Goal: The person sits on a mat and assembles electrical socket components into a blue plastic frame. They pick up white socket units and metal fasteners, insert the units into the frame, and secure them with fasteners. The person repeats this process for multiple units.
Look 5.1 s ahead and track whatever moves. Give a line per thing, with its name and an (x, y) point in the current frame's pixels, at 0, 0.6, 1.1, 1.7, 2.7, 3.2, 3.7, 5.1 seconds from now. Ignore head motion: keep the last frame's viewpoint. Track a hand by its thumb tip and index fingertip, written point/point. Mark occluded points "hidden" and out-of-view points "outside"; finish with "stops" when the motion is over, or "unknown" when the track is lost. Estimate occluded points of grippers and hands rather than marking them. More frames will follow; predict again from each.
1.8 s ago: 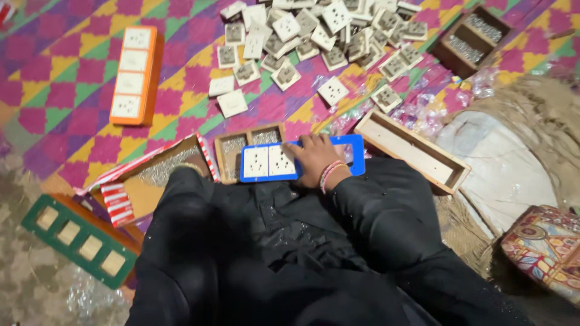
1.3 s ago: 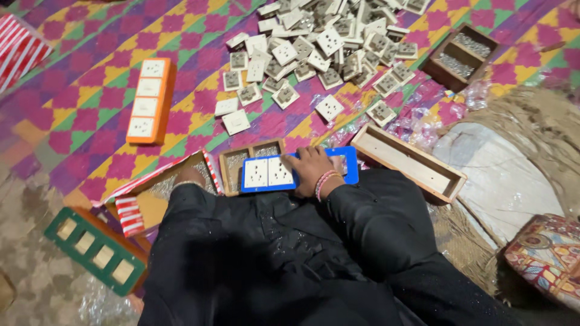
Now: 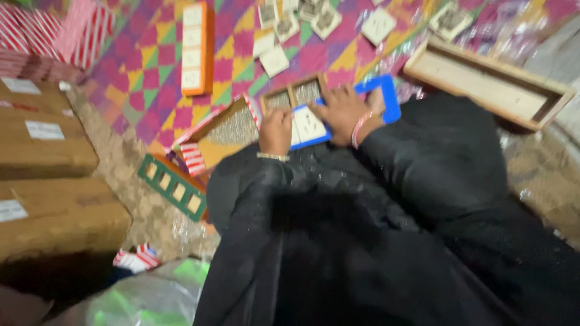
blue plastic frame with two white sockets: (333, 116) (326, 113) (325, 112) (330, 117) (324, 122) (332, 124) (335, 124) (343, 106)
left hand: (291, 114)/(289, 112) (292, 109)/(291, 108) (287, 111)/(293, 107) (296, 115)/(291, 107) (296, 119)/(295, 113) (229, 100)/(228, 107) (245, 110)/(242, 114) (289, 109)/(291, 103)
right hand: (333, 140)/(310, 102) (328, 137)/(304, 100) (326, 140)/(306, 101) (327, 135)/(305, 104) (325, 142)/(304, 109) (333, 140)/(311, 107) (333, 145)/(313, 107) (333, 130)/(326, 85)

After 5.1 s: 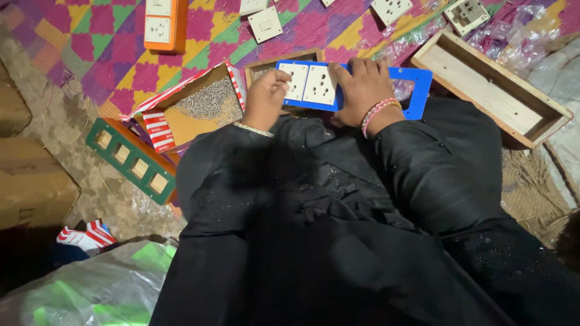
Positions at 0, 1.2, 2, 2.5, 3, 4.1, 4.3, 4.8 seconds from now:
blue plastic frame with two white sockets: (350, 90) (347, 92) (344, 92) (345, 90) (340, 96) (338, 102) (338, 102) (344, 92)
left hand: (286, 86)/(288, 79) (223, 82)/(218, 72) (236, 104)/(233, 104) (219, 87)/(216, 87) (293, 80)/(293, 73) (314, 91)/(311, 77) (302, 80)/(298, 69) (236, 83)/(234, 82)
right hand: (335, 116)/(334, 64) (333, 121)/(334, 71) (334, 120)/(332, 70) (336, 120)/(333, 66) (334, 123)/(325, 68) (332, 124)/(313, 72) (331, 126)/(311, 76) (331, 120)/(328, 59)

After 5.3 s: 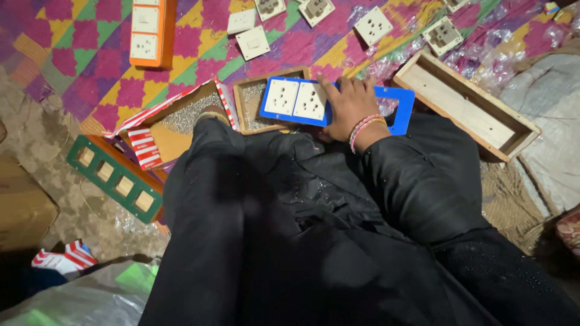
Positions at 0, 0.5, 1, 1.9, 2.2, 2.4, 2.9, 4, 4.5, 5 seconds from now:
blue plastic frame with two white sockets: (335, 105) (336, 104) (335, 106) (331, 105) (329, 104) (328, 102) (324, 96) (329, 105) (335, 110) (346, 112)
left hand: (226, 111)/(223, 111) (259, 94)/(263, 87) (302, 105)/(309, 94) (298, 101)/(303, 95) (293, 99)/(299, 92) (297, 100)/(292, 97) (299, 97)/(296, 94) (310, 112)/(307, 111) (314, 120)/(314, 115) (314, 123)/(321, 108)
right hand: (325, 136)/(321, 75) (325, 133)/(321, 75) (325, 133)/(319, 79) (321, 130)/(315, 85) (322, 129)/(315, 83) (321, 129)/(313, 85) (317, 124)/(310, 78) (325, 132)/(316, 86) (321, 133)/(325, 100) (329, 122)/(341, 116)

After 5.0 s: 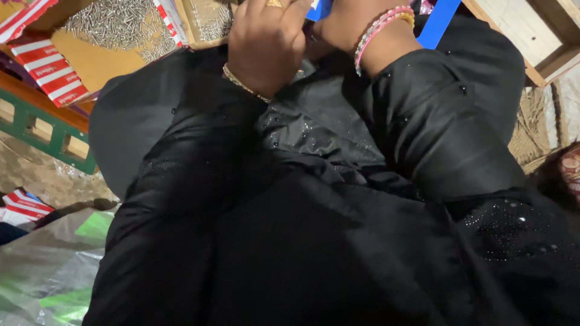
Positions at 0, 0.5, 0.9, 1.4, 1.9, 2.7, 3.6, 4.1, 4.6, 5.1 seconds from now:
blue plastic frame with two white sockets: (344, 4) outside outside outside outside outside outside outside outside outside
left hand: (298, 27)/outside (307, 19)/outside (306, 22)/outside (304, 15)/outside (306, 23)/outside (307, 22)/(308, 11) (134, 2)/outside (262, 10)/outside (297, 27)/(297, 25) (302, 39)/(312, 8)
right hand: (318, 22)/(336, 10) (313, 36)/outside (314, 27)/outside unknown

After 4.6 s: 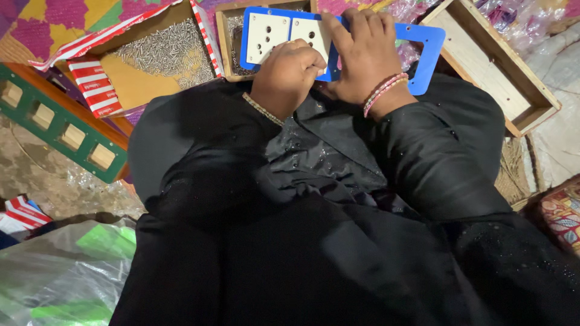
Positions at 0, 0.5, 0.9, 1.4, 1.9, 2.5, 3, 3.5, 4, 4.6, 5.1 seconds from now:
blue plastic frame with two white sockets: (341, 50) (348, 45) (344, 39) (351, 31) (347, 14) (331, 8) (333, 6) (369, 10) (353, 76) (353, 69) (348, 72)
left hand: (319, 68)/(318, 67) (323, 77)/(334, 55) (324, 71)/(334, 46) (321, 63)/(332, 41) (327, 50)/(331, 39) (318, 47)/(323, 36) (321, 46)/(326, 40) (263, 30)/(263, 34) (266, 34)/(269, 32) (307, 38)/(308, 39) (293, 19)/(295, 21)
right hand: (326, 82)/(327, 12) (336, 67)/(341, 4) (334, 72)/(345, 5) (337, 63)/outside (329, 51)/outside (315, 60)/(301, 7) (320, 57)/(297, 9) (350, 14)/outside (358, 63)/(352, 16) (352, 47)/(350, 11) (349, 53)/(346, 20)

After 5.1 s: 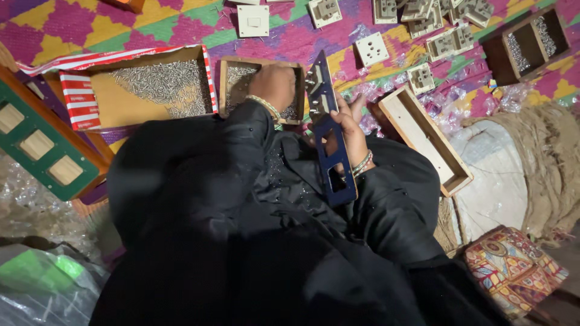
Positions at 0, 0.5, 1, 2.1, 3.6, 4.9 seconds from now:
left hand: (287, 80)/(287, 82) (316, 90)/(317, 88) (318, 90)/(316, 88) (313, 91)/(310, 90) (317, 89)/(315, 88) (319, 88)/(315, 86)

